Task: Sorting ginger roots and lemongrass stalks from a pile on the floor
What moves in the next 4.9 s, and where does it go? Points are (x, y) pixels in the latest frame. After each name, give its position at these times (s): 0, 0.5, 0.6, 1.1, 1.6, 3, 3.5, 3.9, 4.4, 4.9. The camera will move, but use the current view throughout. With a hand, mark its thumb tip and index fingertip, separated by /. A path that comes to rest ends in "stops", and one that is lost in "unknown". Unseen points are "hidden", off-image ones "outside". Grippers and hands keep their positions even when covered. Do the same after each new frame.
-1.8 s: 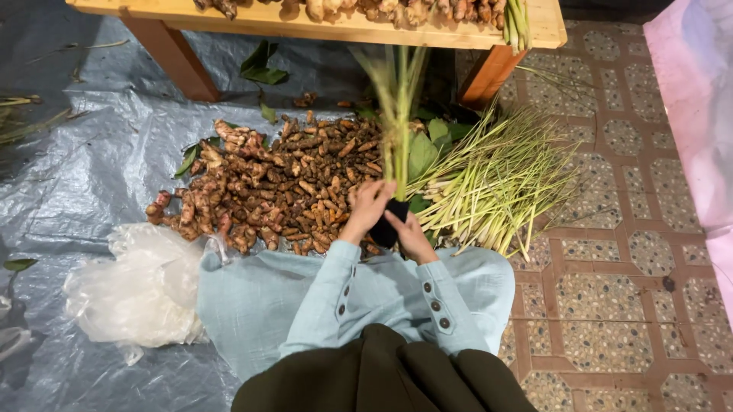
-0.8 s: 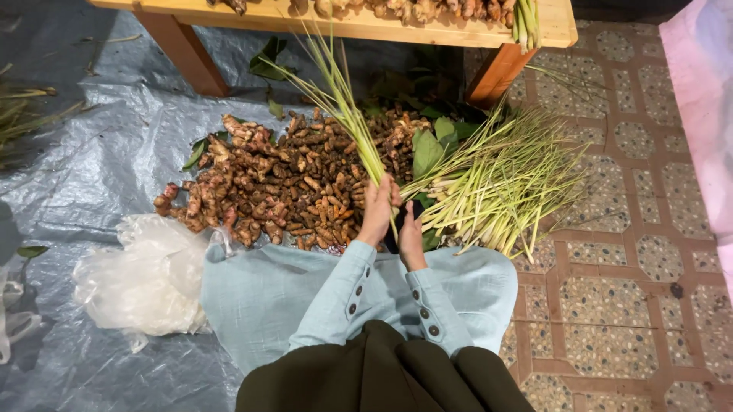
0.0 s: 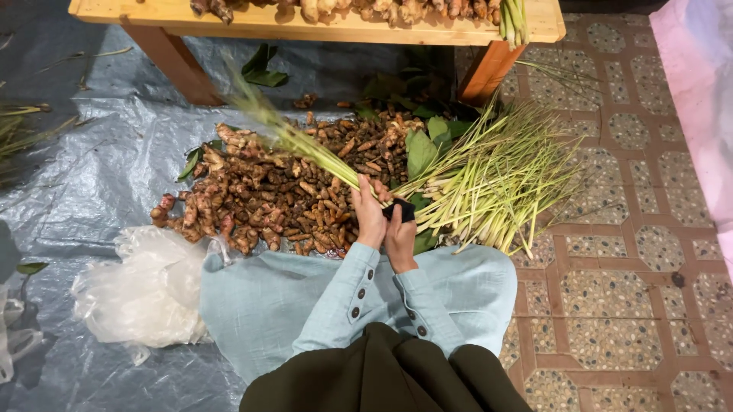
bunch of lemongrass stalks: (317, 152) (336, 129) (341, 129) (362, 129) (361, 124) (495, 44) outside outside (523, 2) (523, 2)
black cloth: (401, 213) (407, 219) (409, 221) (389, 229) (385, 237) (468, 173) (516, 80) (517, 66) (523, 66) (521, 114)
left hand: (358, 175)/(368, 180) (364, 166)/(377, 175) (361, 165)/(375, 175) (376, 174)/(384, 175) (388, 175)/(385, 172) (491, 107)/(492, 108) (526, 44)/(525, 19) (511, 34)/(516, 24) (494, 70)/(500, 49) (421, 183)/(421, 178)
right hand: (397, 196)/(388, 205) (430, 199)/(407, 209) (432, 198)/(399, 197) (377, 227)/(388, 196) (404, 206)/(398, 193) (486, 149)/(497, 136) (548, 42)/(551, 40) (536, 29)/(541, 18) (542, 25)/(547, 7) (528, 94)/(529, 88)

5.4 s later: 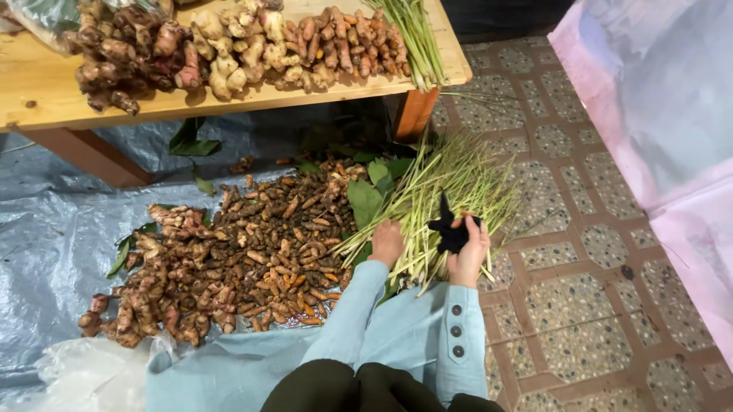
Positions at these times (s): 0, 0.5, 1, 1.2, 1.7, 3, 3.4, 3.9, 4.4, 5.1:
black cloth: (451, 232) (417, 268) (402, 272) (404, 271) (388, 274) (421, 250) (397, 259) (331, 268) (334, 271) (314, 279)
single lemongrass stalk: hidden hidden hidden hidden hidden (389, 221) (382, 231) (355, 195) (321, 195) (333, 198)
left hand: (401, 234)/(397, 226) (410, 251)/(397, 237) (391, 257)/(383, 247) (377, 267)/(373, 263) (369, 283)/(359, 270) (380, 261)/(373, 252) (344, 273)/(350, 271) (325, 273)/(327, 257) (303, 266)/(309, 254) (303, 263)/(311, 250)
right hand: (469, 215)/(465, 212) (415, 257)/(406, 247) (407, 260)/(396, 248) (403, 257)/(397, 250) (373, 250)/(379, 258) (424, 246)/(428, 240) (401, 237)/(411, 230) (331, 264)/(332, 254) (342, 249)/(338, 244) (328, 258)/(323, 254)

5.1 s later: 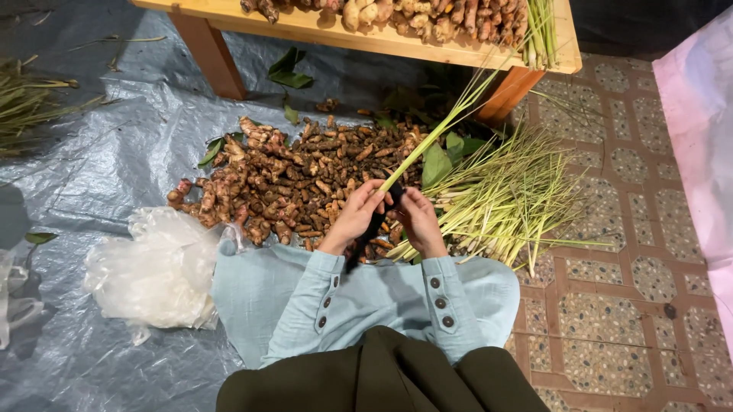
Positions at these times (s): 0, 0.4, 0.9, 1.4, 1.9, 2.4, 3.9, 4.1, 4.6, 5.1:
black cloth: (384, 212) (395, 185) (397, 209) (446, 179) (401, 204) (393, 232) (461, 227) (422, 238) (395, 230) (442, 192)
single lemongrass stalk: (426, 142) (437, 138) (451, 161) (464, 167) (460, 168) (423, 151) (423, 204) (396, 172) (393, 164) (383, 156)
single lemongrass stalk: hidden hidden hidden hidden hidden hidden hidden (436, 202) (437, 199) (442, 188)
left hand: (383, 192)/(392, 183) (387, 203)/(394, 193) (392, 225)/(396, 221) (401, 221)/(410, 217) (369, 199)/(380, 186) (406, 205)/(412, 203) (399, 252)/(395, 245) (392, 232)/(390, 230) (389, 227)/(388, 220) (389, 223)/(386, 217)
right hand: (402, 196)/(397, 192) (403, 191)/(398, 195) (395, 209)/(400, 210) (452, 163)/(453, 164) (397, 199)/(399, 199) (390, 225)/(389, 221) (495, 221)/(480, 211) (438, 233)/(434, 230) (393, 218)/(394, 217) (443, 178)/(442, 178)

